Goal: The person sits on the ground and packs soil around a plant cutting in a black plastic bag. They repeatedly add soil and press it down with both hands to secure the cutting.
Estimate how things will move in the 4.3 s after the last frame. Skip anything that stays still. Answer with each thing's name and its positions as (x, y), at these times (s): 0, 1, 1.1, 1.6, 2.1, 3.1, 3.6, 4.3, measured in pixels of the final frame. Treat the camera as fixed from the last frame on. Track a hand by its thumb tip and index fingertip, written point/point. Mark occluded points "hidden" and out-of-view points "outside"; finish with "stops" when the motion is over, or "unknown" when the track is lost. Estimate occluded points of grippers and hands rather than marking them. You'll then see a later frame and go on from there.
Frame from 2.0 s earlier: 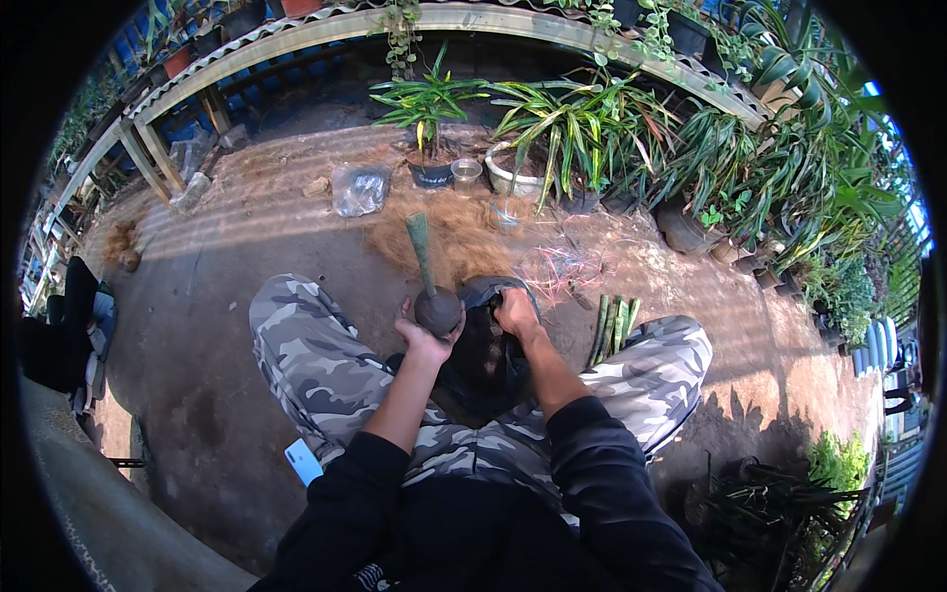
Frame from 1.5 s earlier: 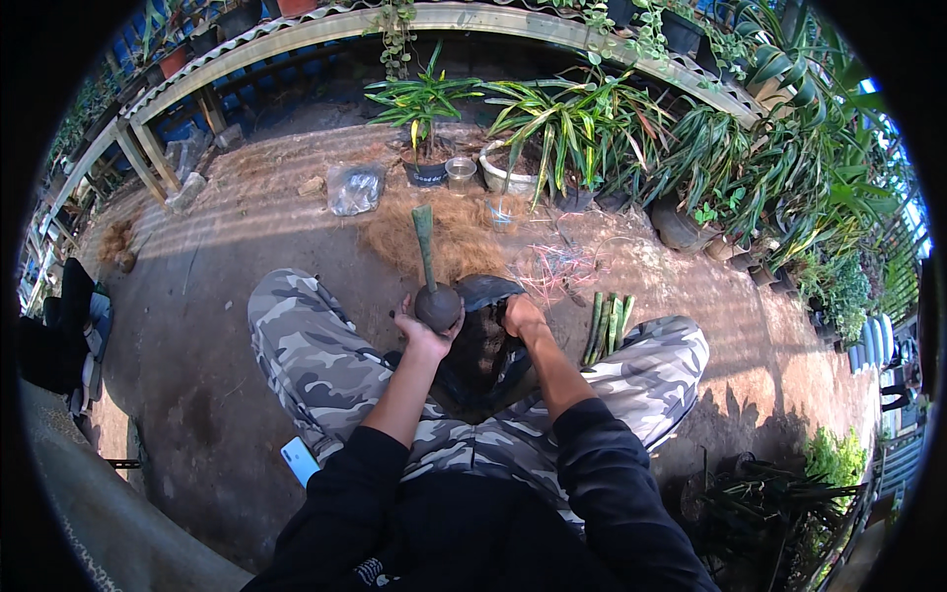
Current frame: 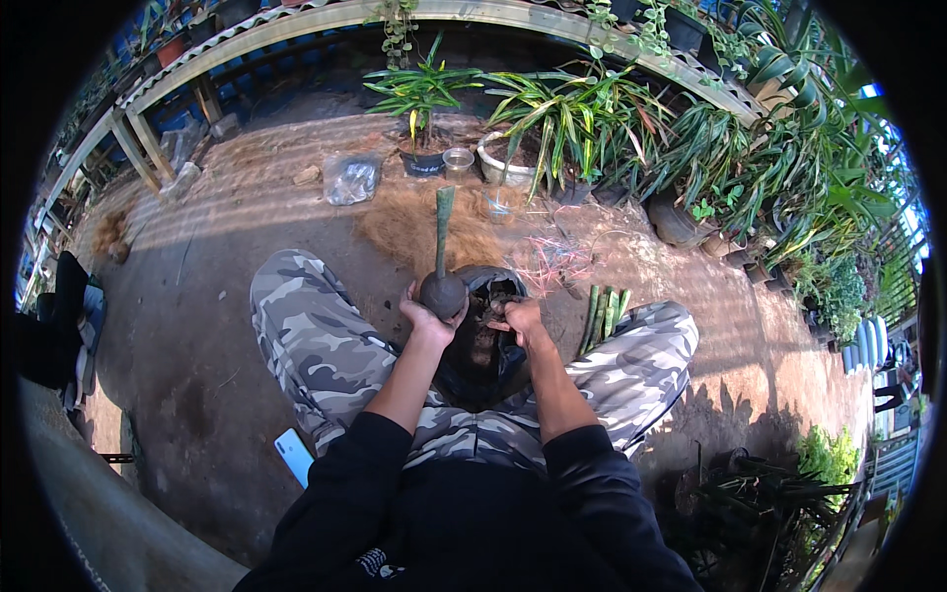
right hand: (494, 301)/(497, 299) (480, 307)/(479, 302) (481, 308)/(480, 301) (477, 306)/(474, 305) (481, 303)/(477, 300) stops

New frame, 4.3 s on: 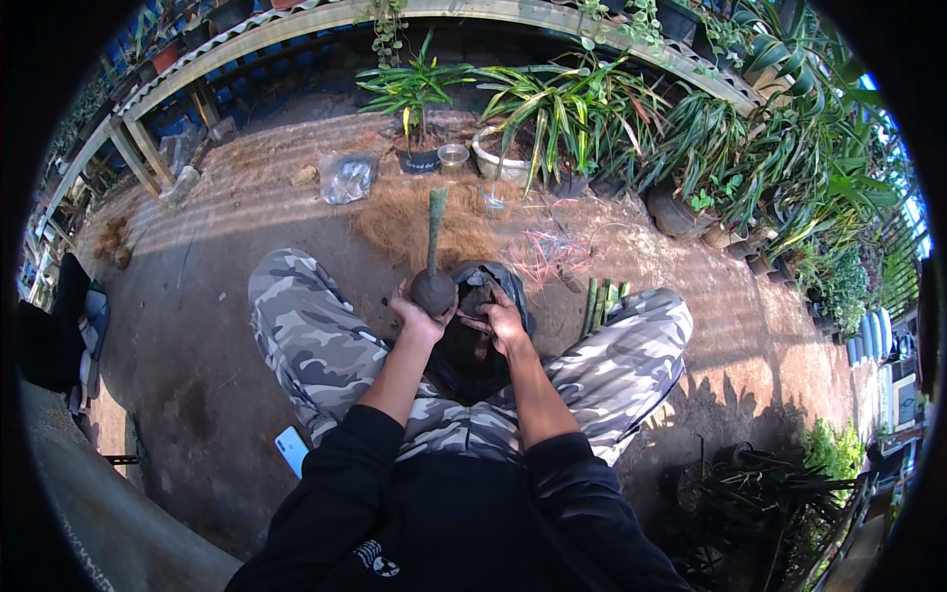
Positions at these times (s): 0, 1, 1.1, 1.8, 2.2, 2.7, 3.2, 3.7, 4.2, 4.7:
soil ball with green plant cutting: (434, 290) (435, 282) (434, 279) (433, 285) (436, 279) (449, 277) (457, 285) (468, 291) (452, 280) (447, 281)
left hand: (401, 282)/(430, 276) (406, 274)/(432, 267) (405, 272)/(433, 267) (408, 274)/(439, 271) (409, 266)/(443, 269) (419, 263)/(443, 260) (431, 271)/(460, 268) (456, 278)/(458, 274) (468, 281)/(438, 267) (439, 266)/(448, 267)
right hand: (478, 303)/(473, 289) (486, 296)/(484, 294) (486, 297)/(485, 293) (485, 292)/(481, 293) (488, 288)/(487, 280) (503, 272)/(491, 271) (516, 276)/(484, 271) (496, 274)/(474, 269) (524, 269)/(478, 268) (478, 288)/(488, 278)

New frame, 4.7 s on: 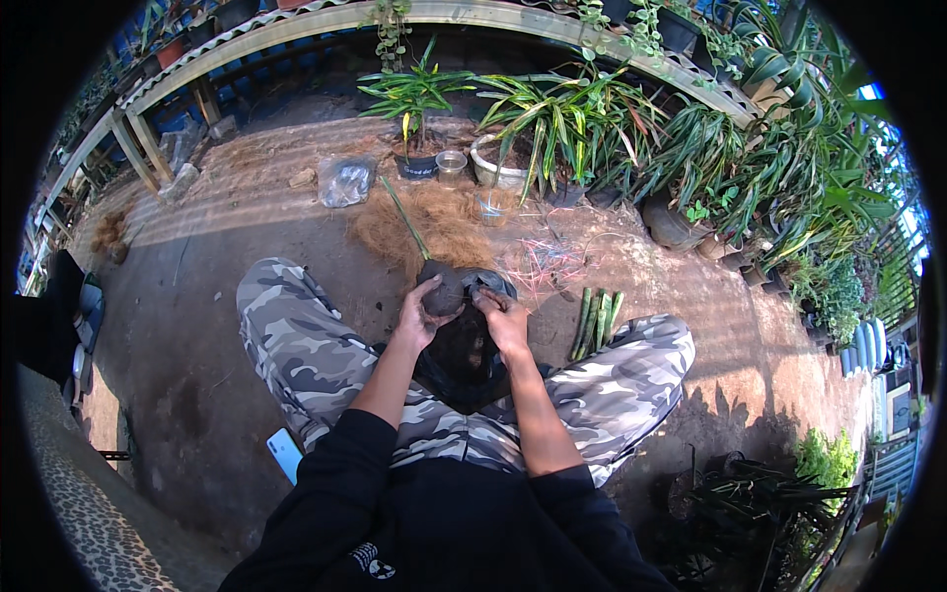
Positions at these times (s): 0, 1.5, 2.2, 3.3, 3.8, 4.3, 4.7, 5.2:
soil ball with green plant cutting: (441, 289) (456, 304) (457, 307) (461, 311) stops
left hand: (433, 274)/(443, 275) (443, 276)/(465, 285) (449, 281)/(466, 289) (456, 287)/(467, 290) (453, 282)/(467, 290) (450, 284)/(463, 285) stops
right hand: (472, 297)/(483, 287) (454, 337)/(467, 278) (453, 333)/(464, 282) (455, 320)/(461, 285) (456, 318)/(461, 289) (459, 310)/(465, 287) (462, 306)/(465, 290) (464, 300)/(464, 287)

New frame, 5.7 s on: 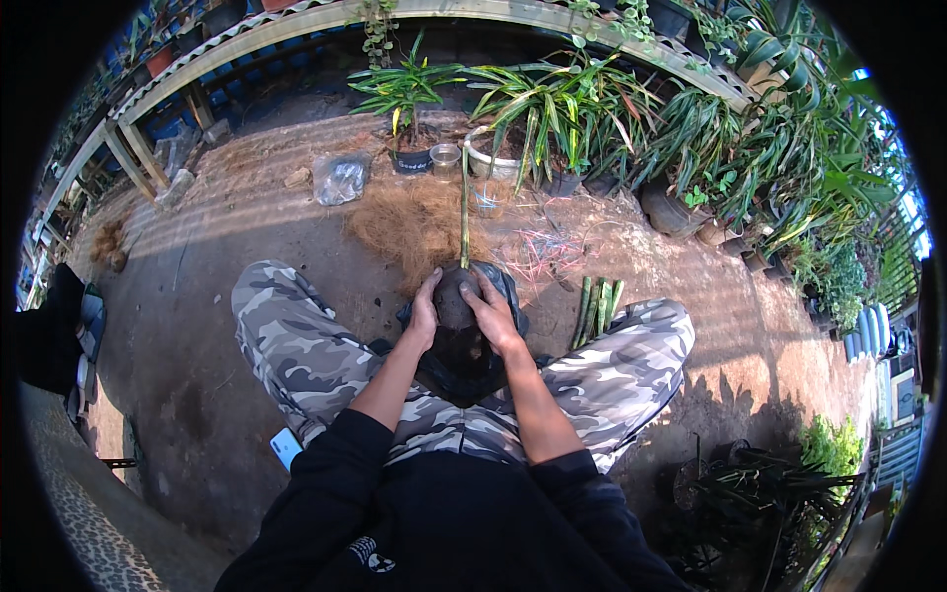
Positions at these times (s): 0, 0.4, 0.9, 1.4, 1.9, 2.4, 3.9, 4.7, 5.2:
soil ball with green plant cutting: (457, 297) (475, 298) (474, 301) (478, 298) (481, 296) (477, 296) (467, 292) stops
left hand: (444, 275)/(454, 272) (467, 292)/(466, 284) (468, 298)/(465, 287) (471, 307)/(471, 285) (475, 310)/(472, 281) (478, 311)/(474, 281) (478, 319)/(466, 275) (478, 323)/(462, 274) (478, 314)/(464, 277)
right hand: (466, 286)/(469, 268) (491, 276)/(483, 268) (489, 279)/(484, 268) (498, 274)/(488, 269) (501, 274)/(488, 273) (501, 273)/(491, 271) (504, 270)/(480, 267) stops

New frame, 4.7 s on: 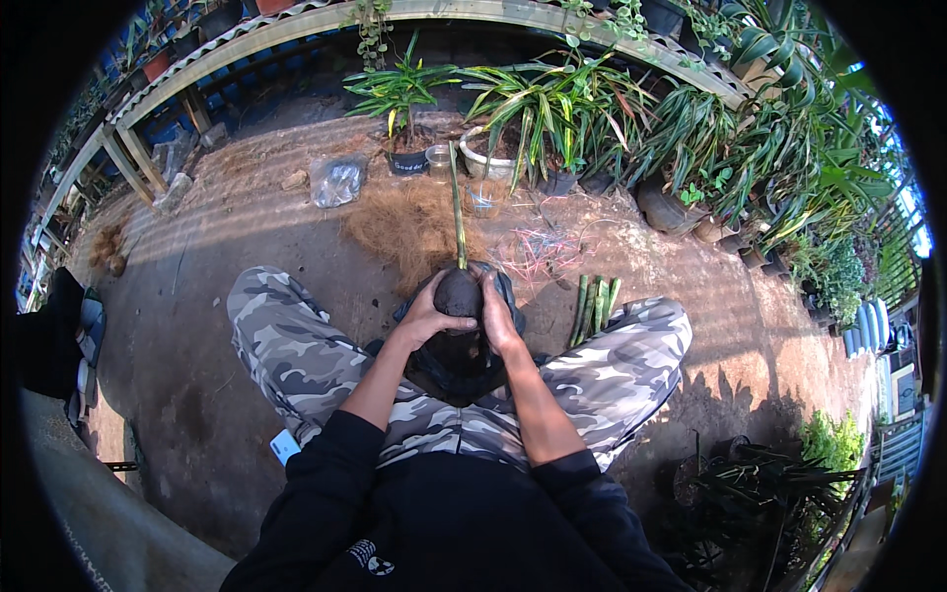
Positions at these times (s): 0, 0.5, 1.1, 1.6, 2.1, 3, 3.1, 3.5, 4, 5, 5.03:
soil ball with green plant cutting: (459, 296) (460, 299) (458, 302) (459, 306) (459, 292) (456, 311) (455, 315) (451, 312) (454, 313) (461, 300) (459, 304)
left hand: (474, 323)/(457, 274) (473, 314)/(460, 277) (467, 306)/(464, 281) (452, 281)/(462, 285) (413, 277)/(451, 270) (434, 291)/(463, 282) (435, 292)/(465, 285) (430, 285)/(454, 277) (431, 289)/(457, 282) (439, 290)/(460, 283) (439, 291)/(460, 284)
right hand: (494, 270)/(468, 268) (493, 271)/(469, 269) (494, 272)/(466, 274) (481, 277)/(464, 276) (470, 278)/(481, 268) (444, 295)/(450, 278) (445, 293)/(451, 283) (453, 281)/(454, 276) (454, 282)/(460, 281) (466, 273)/(469, 279) (461, 276)/(468, 278)

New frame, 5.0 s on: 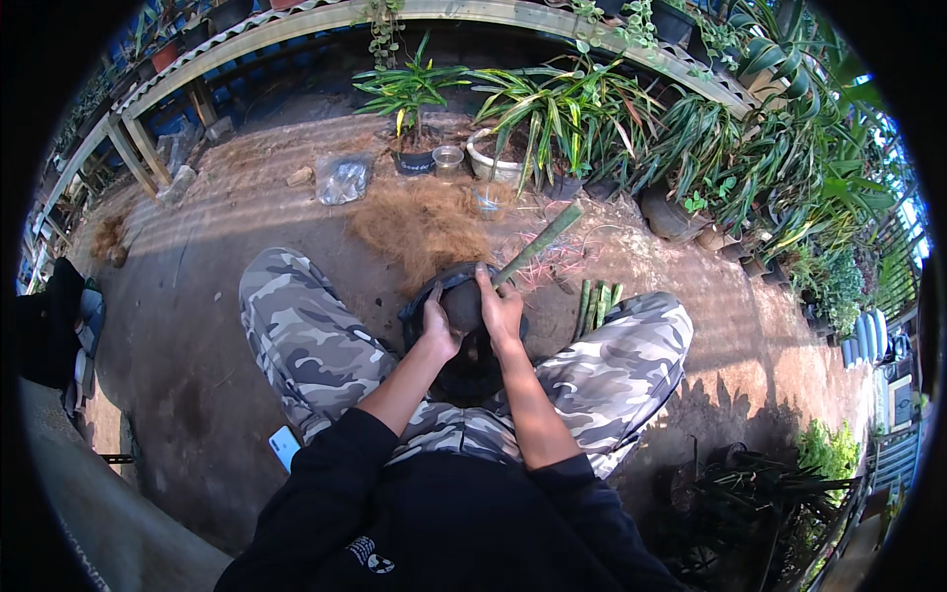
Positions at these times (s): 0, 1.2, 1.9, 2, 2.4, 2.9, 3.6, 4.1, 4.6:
soil ball with green plant cutting: (466, 303) (489, 295) (486, 297) (485, 296) (479, 298) (483, 299) (477, 304) (464, 313) (478, 297)
left hand: (446, 289)/(467, 284) (489, 309)/(485, 271) (486, 304)/(483, 274) (487, 304)/(483, 273) (490, 305)/(486, 274) (478, 290)/(484, 276) (483, 295)/(483, 275) (437, 281)/(464, 278) (455, 279)/(473, 279)
right hand: (470, 275)/(476, 277) (522, 263)/(500, 271) (513, 263)/(495, 271) (513, 263)/(495, 271) (508, 263)/(490, 271) (512, 264)/(495, 271) (501, 268)/(488, 275) (456, 287)/(460, 282) (501, 270)/(491, 272)

